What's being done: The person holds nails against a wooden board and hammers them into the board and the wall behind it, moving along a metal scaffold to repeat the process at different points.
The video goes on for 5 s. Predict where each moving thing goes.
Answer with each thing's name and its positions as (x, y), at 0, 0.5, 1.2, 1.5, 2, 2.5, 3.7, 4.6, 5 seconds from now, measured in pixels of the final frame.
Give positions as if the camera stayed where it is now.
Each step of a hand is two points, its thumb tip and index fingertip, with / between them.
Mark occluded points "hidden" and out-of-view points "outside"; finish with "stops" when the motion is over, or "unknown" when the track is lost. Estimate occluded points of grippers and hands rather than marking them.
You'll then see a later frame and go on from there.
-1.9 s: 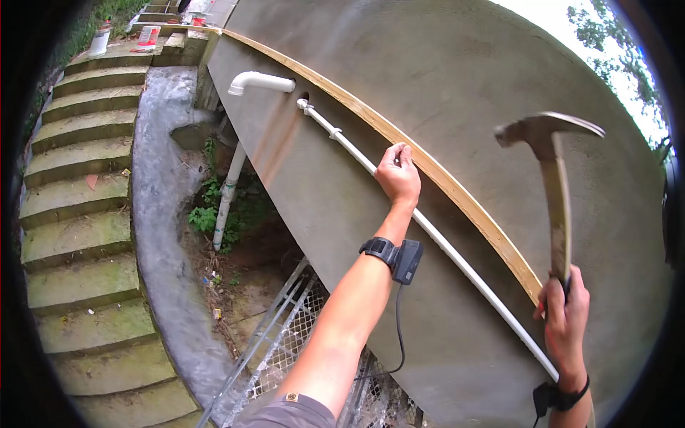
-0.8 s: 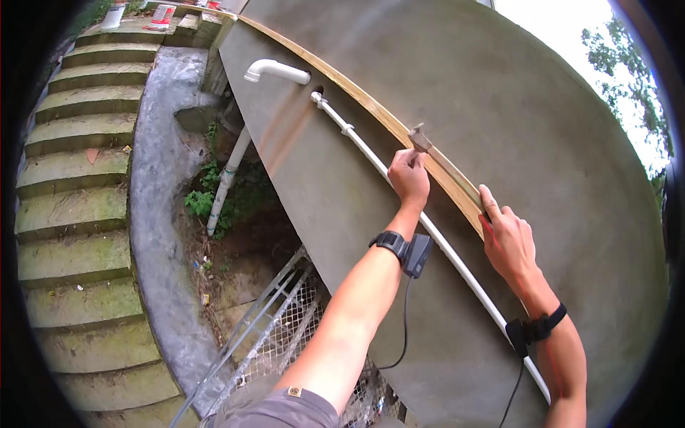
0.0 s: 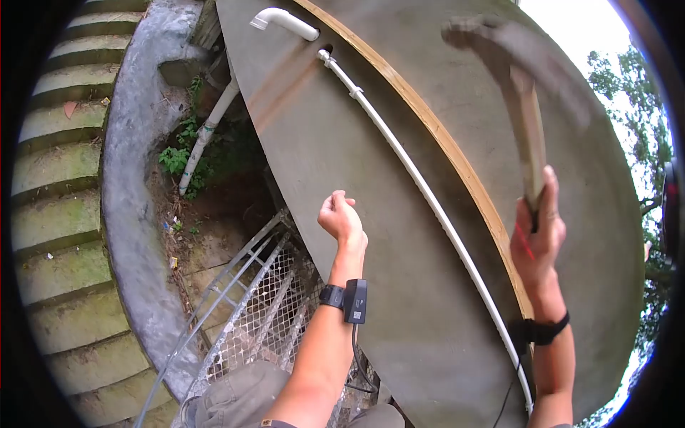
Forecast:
claw hammer with wooden handle: (524, 116) (531, 137) (493, 162) (450, 199) (403, 193) (394, 210) (374, 151) (423, 305) (362, 347)
left hand: (341, 192)/(345, 193) (324, 174)/(328, 174) (312, 164)/(320, 162) (349, 172)/(352, 175) (317, 229)/(323, 234) (313, 235)/(318, 240) (291, 241)/(293, 238) (336, 240)/(334, 239) (338, 246)/(340, 249)
right hand: (524, 201)/(543, 168) (520, 211)/(536, 185) (496, 222)/(504, 207) (437, 248)/(441, 252) (427, 231)/(442, 230) (423, 235)/(442, 230) (389, 217)/(407, 223) (420, 344)/(420, 347) (367, 381)/(378, 387)

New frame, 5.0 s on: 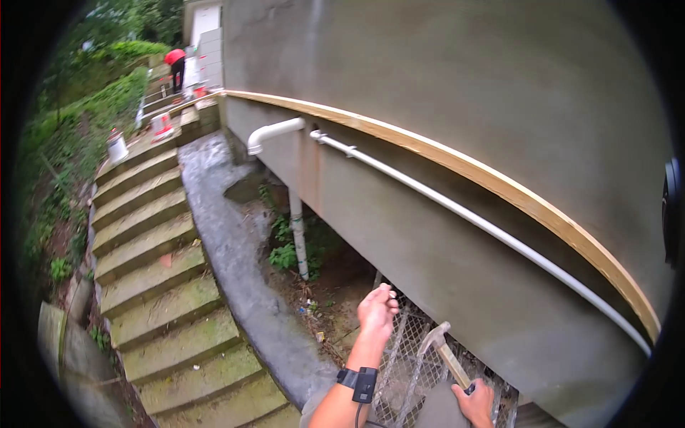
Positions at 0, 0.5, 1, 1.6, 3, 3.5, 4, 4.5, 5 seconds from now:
claw hammer with wooden handle: (447, 357) (435, 356) (429, 356) (433, 357) hidden hidden hidden (347, 105) (303, 104)
left hand: (385, 285)/(389, 287) (380, 290)/(384, 286) (368, 285)/(370, 285) (377, 287)/(378, 286) unknown
right hand: (454, 388)/(470, 391) (448, 384)/(462, 388) (440, 385)/(456, 387) (442, 384)/(457, 387) unknown

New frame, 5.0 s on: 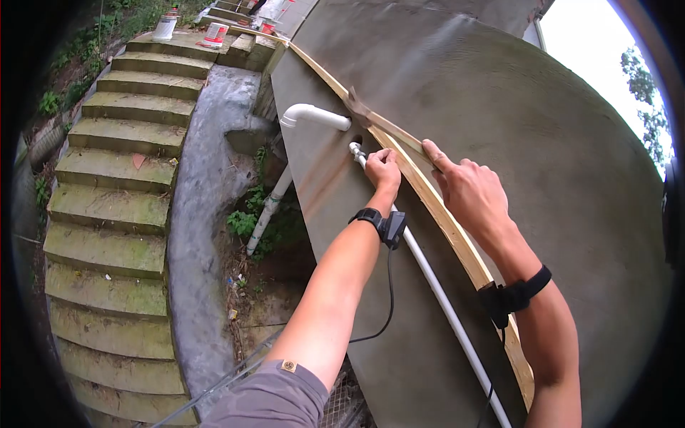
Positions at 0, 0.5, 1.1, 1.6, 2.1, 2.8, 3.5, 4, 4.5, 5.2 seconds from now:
claw hammer with wooden handle: (390, 128) (394, 151) (398, 140) (384, 128) (365, 113) (393, 170) (322, 74) (323, 76) (285, 62) (386, 171)
left hand: (393, 150)/(388, 150) (394, 152)/(390, 151) (243, 298)/(241, 296) unknown

